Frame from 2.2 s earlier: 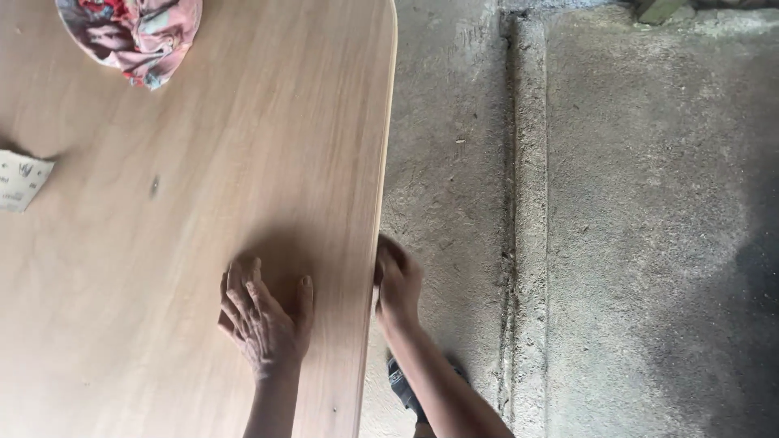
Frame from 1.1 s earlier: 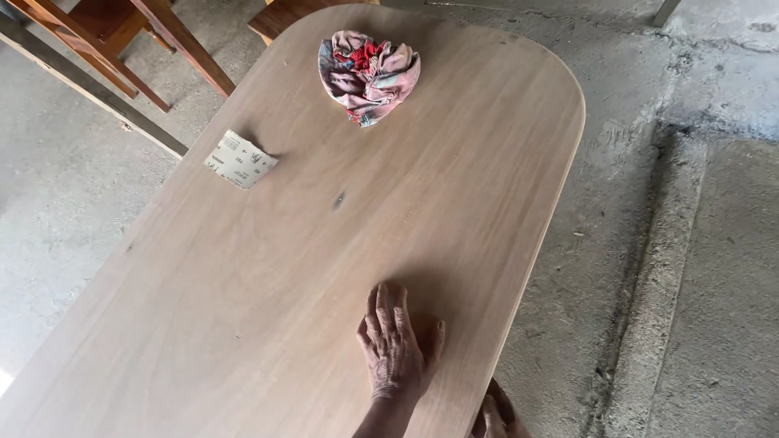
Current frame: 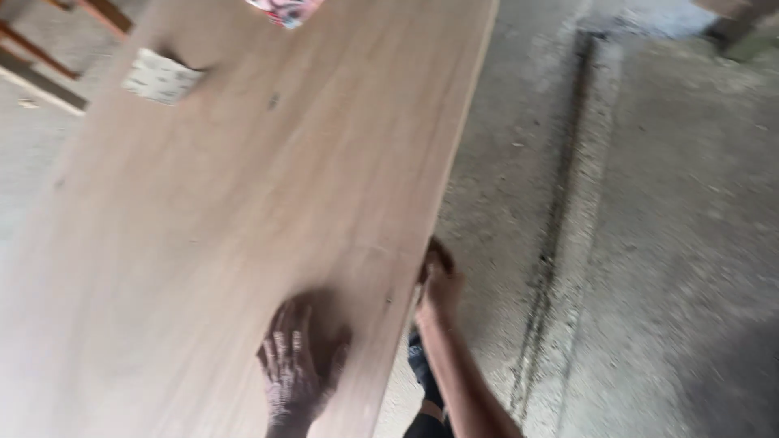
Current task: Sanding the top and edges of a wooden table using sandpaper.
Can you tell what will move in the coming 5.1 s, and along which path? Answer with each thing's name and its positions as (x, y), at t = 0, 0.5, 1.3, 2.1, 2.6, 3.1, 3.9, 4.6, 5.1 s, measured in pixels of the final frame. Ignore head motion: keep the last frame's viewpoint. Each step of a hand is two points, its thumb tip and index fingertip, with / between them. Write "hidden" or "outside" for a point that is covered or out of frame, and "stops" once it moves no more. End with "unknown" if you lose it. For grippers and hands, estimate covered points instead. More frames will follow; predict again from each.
dark brown folded sandpaper: (431, 255) (402, 329) (385, 388) (381, 403) (383, 397) (406, 327) (430, 241) (416, 281) (443, 193)
right hand: (427, 255)/(420, 241) (407, 326)/(401, 309) (391, 386)/(385, 366) (386, 400)/(382, 379) (385, 393)/(379, 375) (410, 329)/(395, 314) (433, 245)/(417, 244) (424, 266)/(416, 254) (447, 191)/(437, 182)

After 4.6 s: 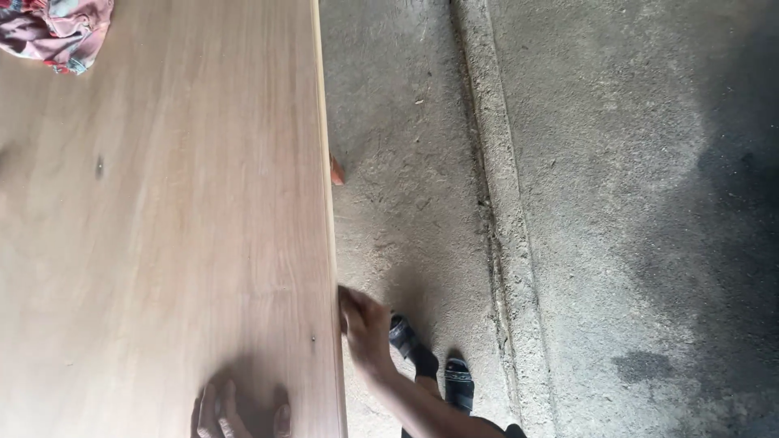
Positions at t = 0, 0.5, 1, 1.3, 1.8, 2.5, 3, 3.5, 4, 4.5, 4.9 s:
dark brown folded sandpaper: (344, 305) (338, 201) (339, 121) (338, 169) (334, 86) (333, 89) (335, 23) outside (341, 28) outside outside
right hand: (345, 287)/(335, 276) (341, 198)/(328, 192) (353, 118)/(337, 130) (338, 141)/(330, 142) (336, 77)/(325, 80) (334, 72)/(326, 79) (331, 18)/(321, 17) outside (336, 9)/(329, 12) outside outside

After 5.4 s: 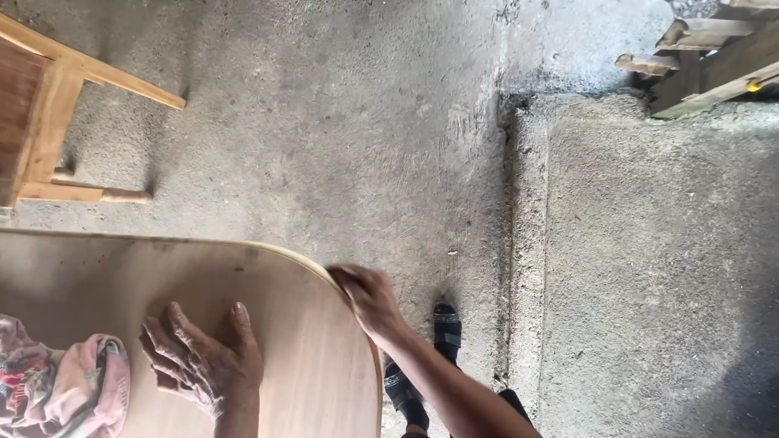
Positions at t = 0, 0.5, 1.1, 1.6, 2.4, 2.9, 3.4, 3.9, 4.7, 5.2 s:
dark brown folded sandpaper: (338, 279) (327, 263) (353, 281) (262, 233) (379, 308) (396, 381) (387, 361) (379, 336) (379, 331) (382, 388)
left hand: (242, 307)/(170, 305) (244, 300)/(176, 296) (243, 303)/(172, 299) (244, 303)/(166, 300) (248, 305)/(174, 301) (245, 303)/(175, 303) (308, 423)/(255, 384) outside/(278, 432) stops
right hand: (349, 280)/(334, 277) (347, 280)/(334, 272) (355, 278)/(340, 272) (269, 234)/(257, 236) (380, 297)/(369, 294) (400, 360)/(387, 352) (394, 366)/(379, 358) (389, 359)/(374, 344) (386, 347)/(374, 328) (386, 398)/(375, 387)

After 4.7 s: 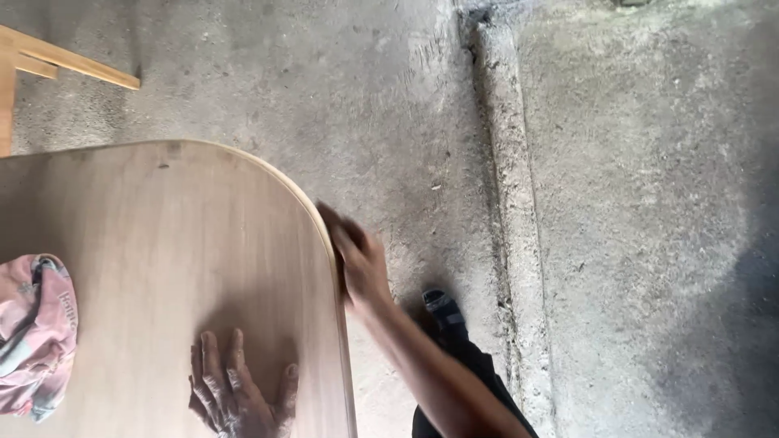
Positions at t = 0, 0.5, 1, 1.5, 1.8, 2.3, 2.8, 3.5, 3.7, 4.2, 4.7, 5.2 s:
dark brown folded sandpaper: (331, 227) (350, 293) (351, 272) (356, 374) (345, 318) (353, 371) (349, 341) (345, 272) (300, 189) (204, 138) (345, 227) (268, 149)
left hand: (289, 365)/(233, 334) (291, 363)/(235, 335) (297, 368)/(239, 336) (299, 369)/(240, 336) (299, 370)/(237, 334) (298, 371)/(237, 333) (297, 369)/(236, 333) (293, 367)/(234, 335) (290, 366)/(228, 337) (299, 364)/(235, 335) (300, 361)/(238, 335) (284, 340)/(251, 325)
right hand: (338, 240)/(328, 229) (354, 301)/(343, 294) (357, 292)/(345, 281) (363, 385)/(351, 367) (352, 344)/(337, 329) (358, 368)/(347, 344) (355, 343)/(339, 328) (350, 270)/(339, 262) (312, 185)/(302, 178) (213, 136)/(204, 133) (346, 212)/(337, 205) (263, 139)/(252, 140)

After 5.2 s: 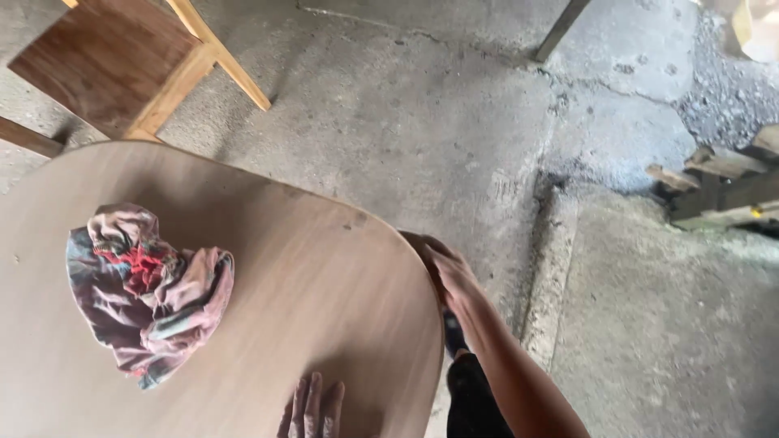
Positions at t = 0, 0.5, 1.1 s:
dark brown folded sandpaper: (417, 248) (361, 224) (290, 197)
left hand: (349, 407)/(333, 381) (328, 258)/(279, 226) (324, 258)/(276, 228)
right hand: (420, 241)/(406, 234) (366, 224)/(349, 227) (301, 195)/(289, 204)

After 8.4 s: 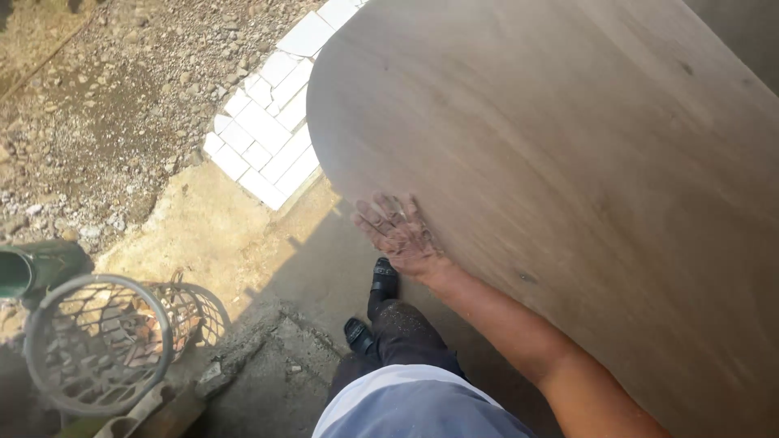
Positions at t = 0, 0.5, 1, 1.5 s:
dark brown folded sandpaper: hidden hidden (516, 377) (509, 360)
right hand: (385, 234)/(355, 216) (425, 330)/(409, 313) (528, 390)/(533, 378) (517, 367)/(522, 356)

